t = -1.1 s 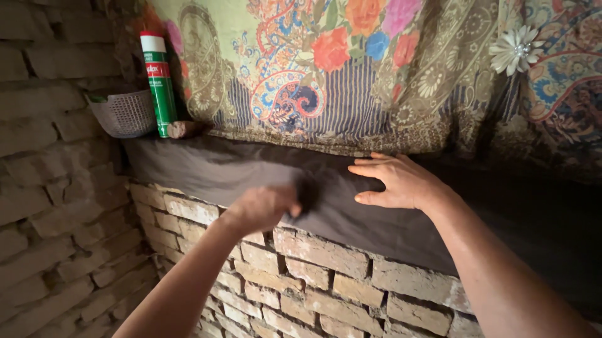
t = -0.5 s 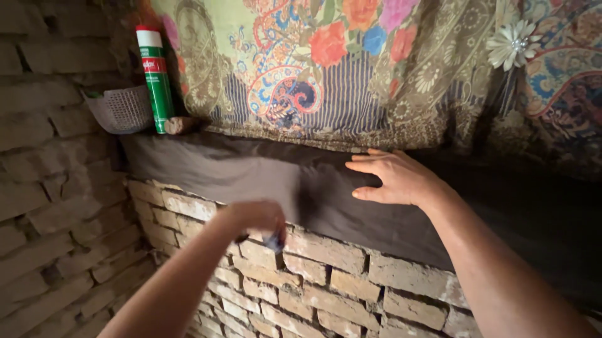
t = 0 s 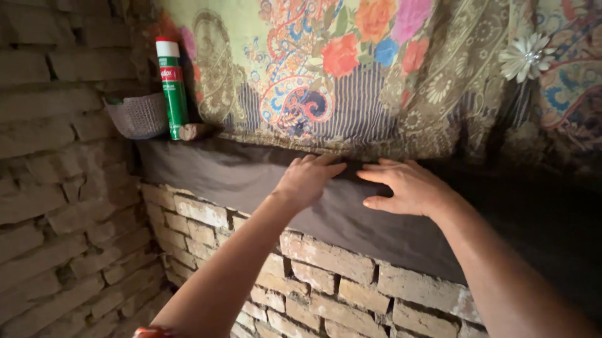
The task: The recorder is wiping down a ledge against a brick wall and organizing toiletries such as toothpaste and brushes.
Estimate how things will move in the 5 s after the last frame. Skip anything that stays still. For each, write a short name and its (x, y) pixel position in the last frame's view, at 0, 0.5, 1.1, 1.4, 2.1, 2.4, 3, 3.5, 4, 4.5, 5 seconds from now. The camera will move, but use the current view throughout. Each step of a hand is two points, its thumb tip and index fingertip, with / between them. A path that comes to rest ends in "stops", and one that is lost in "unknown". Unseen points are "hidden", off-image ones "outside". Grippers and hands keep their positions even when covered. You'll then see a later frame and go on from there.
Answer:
small dark blue rag: (340, 169) (305, 166) (299, 162) (272, 157) (261, 158) (288, 163) (345, 173) (384, 185) (388, 189) (381, 191) (402, 187)
left hand: (317, 181)/(343, 163) (284, 172)/(312, 159) (287, 160)/(305, 151) (266, 161)/(269, 158) (255, 163)/(261, 151) (287, 172)/(299, 156) (330, 174)/(347, 163) (369, 174)/(376, 146) (364, 180)/(357, 159) (369, 175)/(366, 157) (367, 175)/(365, 159)
right hand: (369, 206)/(361, 174) (368, 209)/(359, 175) (368, 210)/(360, 175) (369, 212)/(359, 176) (371, 209)/(363, 175) (371, 206)/(364, 171) (373, 199)/(368, 165) (375, 193)/(380, 154) (404, 188)/(377, 165) (395, 194)/(374, 177) (427, 183)/(391, 175)

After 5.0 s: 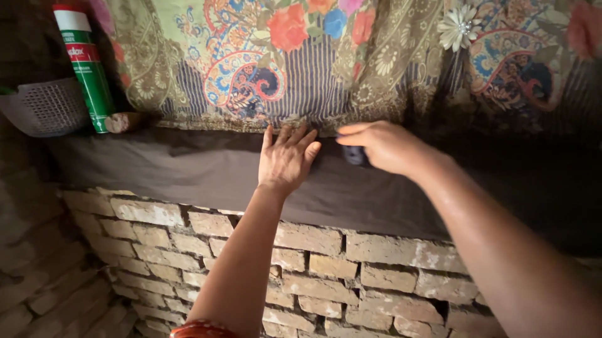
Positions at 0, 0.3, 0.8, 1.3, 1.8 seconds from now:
small dark blue rag: (354, 153) (364, 164) (357, 171) (346, 166) (349, 168)
right hand: (376, 147)/(342, 143) (382, 157)/(344, 156) (372, 166)/(348, 170) (363, 165)/(337, 175) (367, 161)/(345, 176)

